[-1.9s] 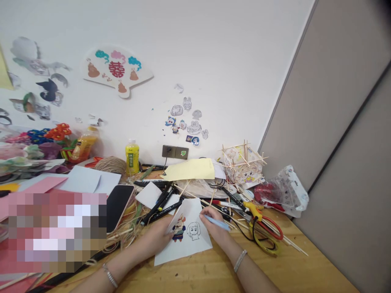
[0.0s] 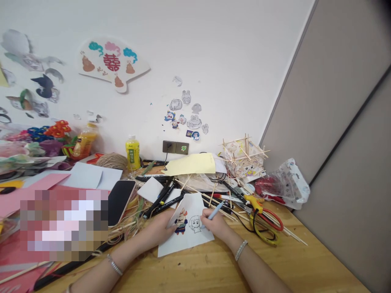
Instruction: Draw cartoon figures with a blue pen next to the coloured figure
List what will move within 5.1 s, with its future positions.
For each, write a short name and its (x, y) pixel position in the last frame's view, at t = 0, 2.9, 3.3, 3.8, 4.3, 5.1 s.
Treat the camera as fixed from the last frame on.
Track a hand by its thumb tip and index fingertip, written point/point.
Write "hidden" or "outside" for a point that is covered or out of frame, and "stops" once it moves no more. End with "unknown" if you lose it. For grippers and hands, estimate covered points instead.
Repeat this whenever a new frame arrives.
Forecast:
light blue pen: (214, 212) (279, 212) (218, 219) (212, 222) stops
right hand: (203, 219)/(207, 223) (252, 206)/(232, 198) (196, 220)/(203, 225) (196, 225)/(202, 232) stops

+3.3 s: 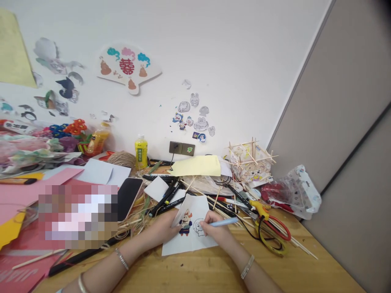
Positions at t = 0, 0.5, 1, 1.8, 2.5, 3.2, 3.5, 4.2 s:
light blue pen: (222, 222) (216, 225) (215, 226) (215, 224) (238, 214) (230, 215) (228, 216) (219, 220)
right hand: (200, 222)/(207, 227) (200, 226)/(205, 234) (199, 227)/(205, 233) (201, 226)/(206, 232) (222, 204)/(223, 212) (216, 203)/(213, 212) (208, 211)/(211, 219) (206, 224)/(212, 229)

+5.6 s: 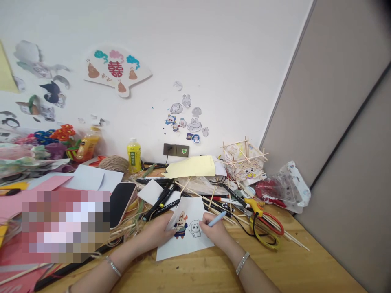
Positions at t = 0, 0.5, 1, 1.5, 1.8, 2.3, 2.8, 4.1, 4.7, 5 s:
white paper with cartoon figures: (187, 230) (188, 225) stops
left hand: (173, 231)/(183, 220) (175, 224)/(181, 216) (177, 220)/(177, 209) (175, 226)/(179, 211) (175, 228)/(180, 211) stops
right hand: (201, 224)/(207, 228) (203, 215)/(204, 218) (201, 215)/(204, 223) (198, 219)/(203, 229) (197, 220)/(203, 230) (197, 220)/(203, 230) (199, 219)/(205, 229) (202, 219)/(205, 228) stops

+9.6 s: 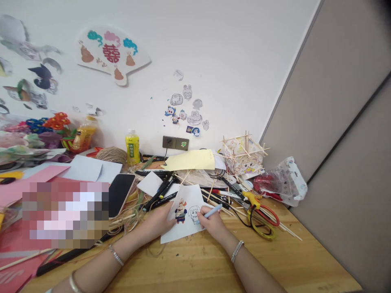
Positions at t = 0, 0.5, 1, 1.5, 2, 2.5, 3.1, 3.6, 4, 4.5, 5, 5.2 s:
light blue pen: (212, 212) (212, 211) (213, 210) (212, 210) (213, 209) (214, 208) (214, 208) (214, 207) (219, 205) (222, 204) (224, 207) (218, 212)
white paper with cartoon figures: (186, 214) (187, 214) (186, 214) (187, 213) (187, 213) (187, 213) (187, 213) (187, 213) (187, 214) (187, 216) (190, 224) (190, 224)
left hand: (174, 220)/(180, 205) (174, 220)/(180, 205) (174, 220)/(180, 205) (175, 220)/(180, 204) (174, 221)/(180, 204) (175, 220)/(180, 204) (175, 220)/(180, 204) (175, 220)/(180, 204) (174, 219)/(180, 204) (174, 219)/(180, 205) (180, 215)/(181, 215) (178, 218)/(181, 217)
right hand: (198, 213)/(204, 222) (199, 213)/(205, 221) (200, 212)/(206, 219) (201, 212)/(206, 220) (201, 213)/(206, 219) (202, 213)/(207, 219) (204, 213)/(208, 218) (204, 212)/(209, 217) (206, 205)/(211, 212) (209, 200)/(211, 209) (207, 201)/(208, 206) (201, 206)/(204, 211)

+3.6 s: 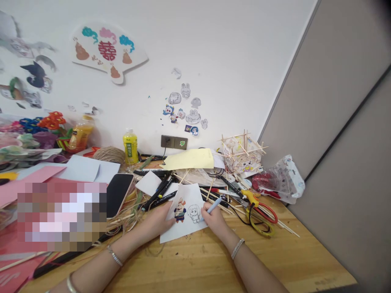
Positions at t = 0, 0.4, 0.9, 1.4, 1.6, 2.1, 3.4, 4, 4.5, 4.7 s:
light blue pen: (213, 206) (218, 203) (221, 203) (223, 206) (217, 210) (214, 210) (213, 213) (212, 213) (211, 215) (210, 216)
white paper with cartoon figures: (186, 212) (186, 213) (187, 215) (189, 223) (189, 223) (187, 222) stops
left hand: (174, 219)/(179, 204) (173, 218)/(179, 203) (173, 218)/(179, 205) (179, 215)/(180, 215) (177, 217)/(180, 216) (172, 219)/(177, 213) (177, 219)/(179, 214) (177, 218)/(177, 219) stops
right hand: (203, 211)/(208, 216) (205, 204)/(210, 211) (208, 199)/(210, 208) (206, 200)/(207, 205) (200, 205)/(203, 210) (197, 213)/(203, 220) (196, 213)/(201, 222) stops

